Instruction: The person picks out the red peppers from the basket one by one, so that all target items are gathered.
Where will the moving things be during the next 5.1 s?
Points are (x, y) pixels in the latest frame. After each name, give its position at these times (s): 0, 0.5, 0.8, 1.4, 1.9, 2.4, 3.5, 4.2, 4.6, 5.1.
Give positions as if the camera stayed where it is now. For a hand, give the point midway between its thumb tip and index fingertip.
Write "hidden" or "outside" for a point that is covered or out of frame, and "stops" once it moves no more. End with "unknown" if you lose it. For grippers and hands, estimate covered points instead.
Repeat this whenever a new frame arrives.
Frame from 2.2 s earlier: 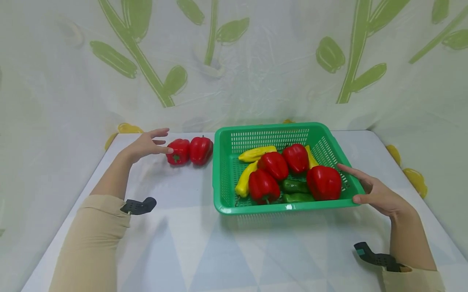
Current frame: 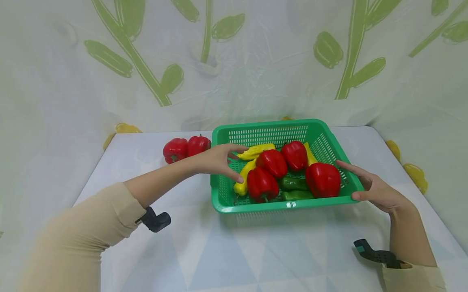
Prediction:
red bell pepper: (263, 185) (263, 185) (263, 185) (266, 185) (263, 179) (253, 170) (221, 147) (195, 139) (180, 140) (164, 144)
left hand: (245, 165) (259, 173) (262, 176) (264, 183) (260, 177) (249, 165) (213, 144) (187, 137) (173, 137) (156, 142)

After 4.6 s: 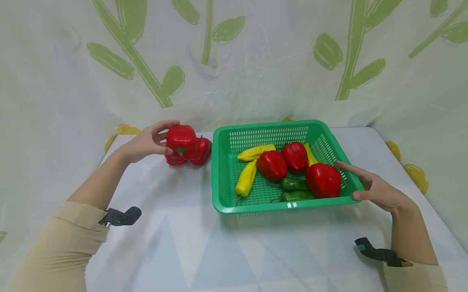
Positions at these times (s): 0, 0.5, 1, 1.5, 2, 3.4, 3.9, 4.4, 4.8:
red bell pepper: (181, 141) (165, 145) (152, 159) (153, 168) (147, 168) (154, 155) stops
left hand: (174, 138) (158, 143) (145, 155) (145, 165) (144, 165) (149, 150) (148, 147) (146, 132) (160, 131)

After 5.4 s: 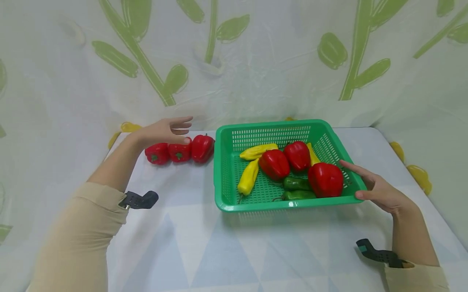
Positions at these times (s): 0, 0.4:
left hand: (190, 131) (211, 127)

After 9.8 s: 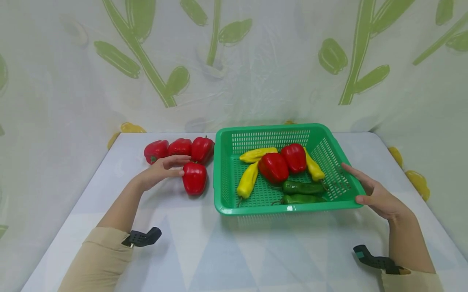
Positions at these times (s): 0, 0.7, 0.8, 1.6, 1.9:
left hand: (185, 167) (186, 151) (189, 147) (212, 132) (223, 127)

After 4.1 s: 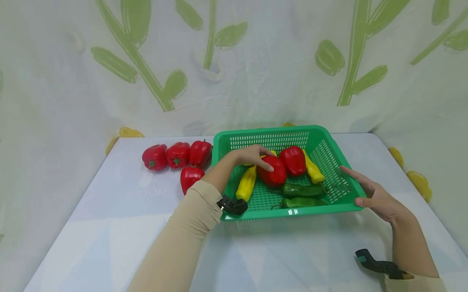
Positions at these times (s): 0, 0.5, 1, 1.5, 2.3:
red bell pepper: (272, 172) (273, 175) (274, 176) (271, 169) (258, 164)
left hand: (272, 164) (274, 171) (274, 171) (273, 163) (260, 157)

